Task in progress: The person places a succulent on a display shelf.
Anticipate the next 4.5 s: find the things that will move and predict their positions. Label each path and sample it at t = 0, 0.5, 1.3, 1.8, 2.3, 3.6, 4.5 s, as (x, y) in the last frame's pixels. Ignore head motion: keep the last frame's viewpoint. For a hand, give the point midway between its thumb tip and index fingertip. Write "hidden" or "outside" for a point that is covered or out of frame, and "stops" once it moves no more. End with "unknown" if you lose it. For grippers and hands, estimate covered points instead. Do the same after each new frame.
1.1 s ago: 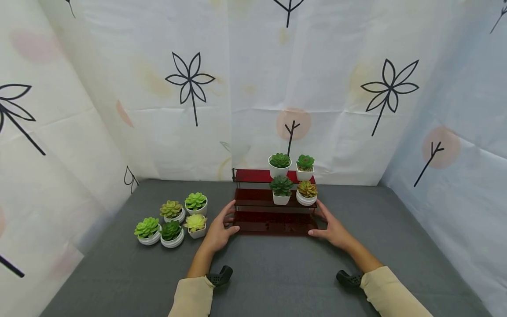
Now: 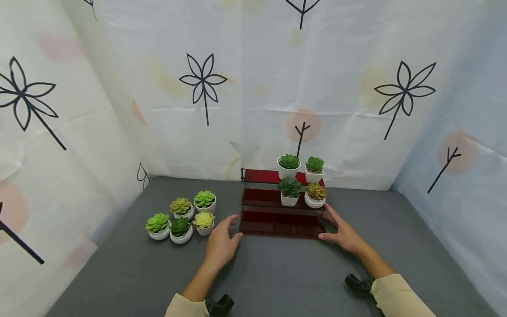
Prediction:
bright green succulent in round ribbed white pot: (158, 226) (158, 226) (158, 226) (158, 226) (158, 226) (156, 213) (181, 182)
left hand: (239, 226) (215, 233) (137, 227) (137, 226) (151, 226) (151, 215) (177, 183)

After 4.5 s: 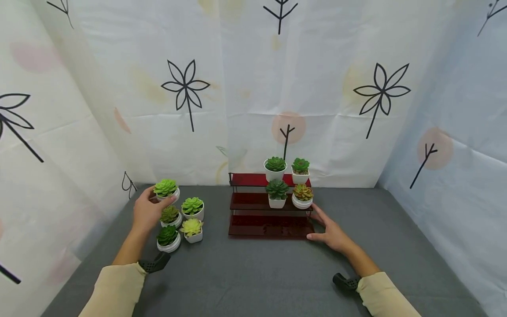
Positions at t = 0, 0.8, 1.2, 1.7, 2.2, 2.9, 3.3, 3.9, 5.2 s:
bright green succulent in round ribbed white pot: (166, 190) (206, 182) (220, 175) (230, 174) (238, 172) (244, 172) stops
left hand: (163, 191) (202, 182) (217, 177) (227, 176) (234, 173) (238, 176) (237, 178) (239, 181) (200, 201)

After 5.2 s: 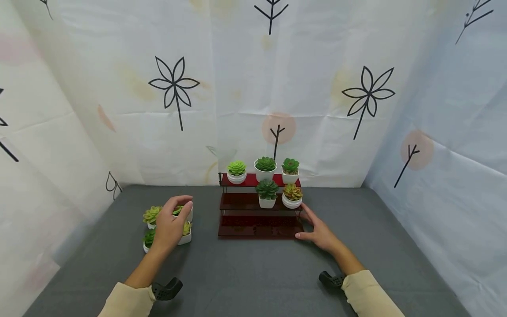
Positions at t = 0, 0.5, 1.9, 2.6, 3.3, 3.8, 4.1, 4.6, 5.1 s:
dark green succulent in round ribbed white pot: (149, 240) (149, 240) (157, 240) (156, 239) (155, 235) (174, 225) (185, 221) (208, 212) (222, 203)
left hand: (189, 201) (174, 223) (151, 240) (151, 241) (150, 236) (168, 227) (181, 222) (205, 212) (220, 203)

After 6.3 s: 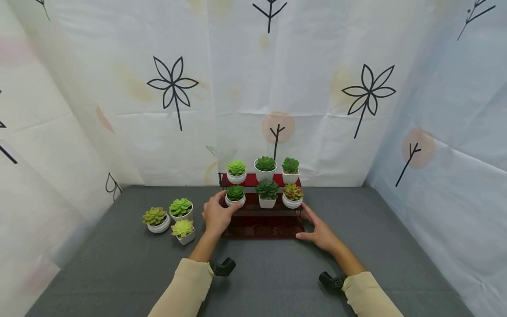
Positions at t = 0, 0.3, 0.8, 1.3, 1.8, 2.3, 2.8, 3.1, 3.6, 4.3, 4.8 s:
left hand: (232, 197) (230, 197) (222, 200) (203, 207) (193, 216) (184, 222) (182, 226) (182, 228) (182, 228) (180, 235) (182, 233)

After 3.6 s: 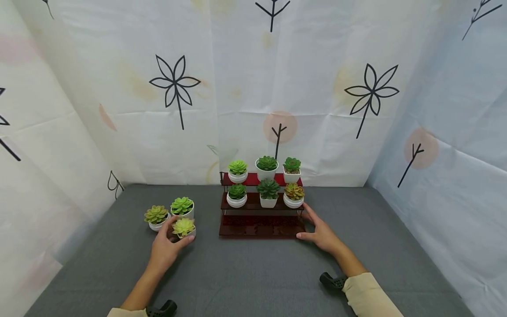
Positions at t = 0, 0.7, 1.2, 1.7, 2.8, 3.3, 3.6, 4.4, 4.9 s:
pale yellow-green succulent in square white pot: (185, 229) (184, 230) (188, 229) (196, 229) (222, 226) (229, 224) (231, 224) (242, 224) (255, 224)
left hand: (183, 227) (181, 233) (183, 232) (191, 231) (219, 228) (225, 226) (226, 227) (235, 226) (247, 227)

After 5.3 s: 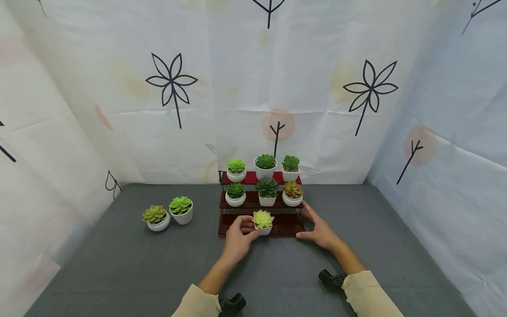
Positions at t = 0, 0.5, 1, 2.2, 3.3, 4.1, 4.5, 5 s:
pale yellow-green succulent in square white pot: (263, 222) (275, 221) (281, 220) (294, 220) stops
left hand: (255, 227) (268, 227) (275, 227) (288, 228) (230, 218) (189, 206) (170, 205) (160, 206)

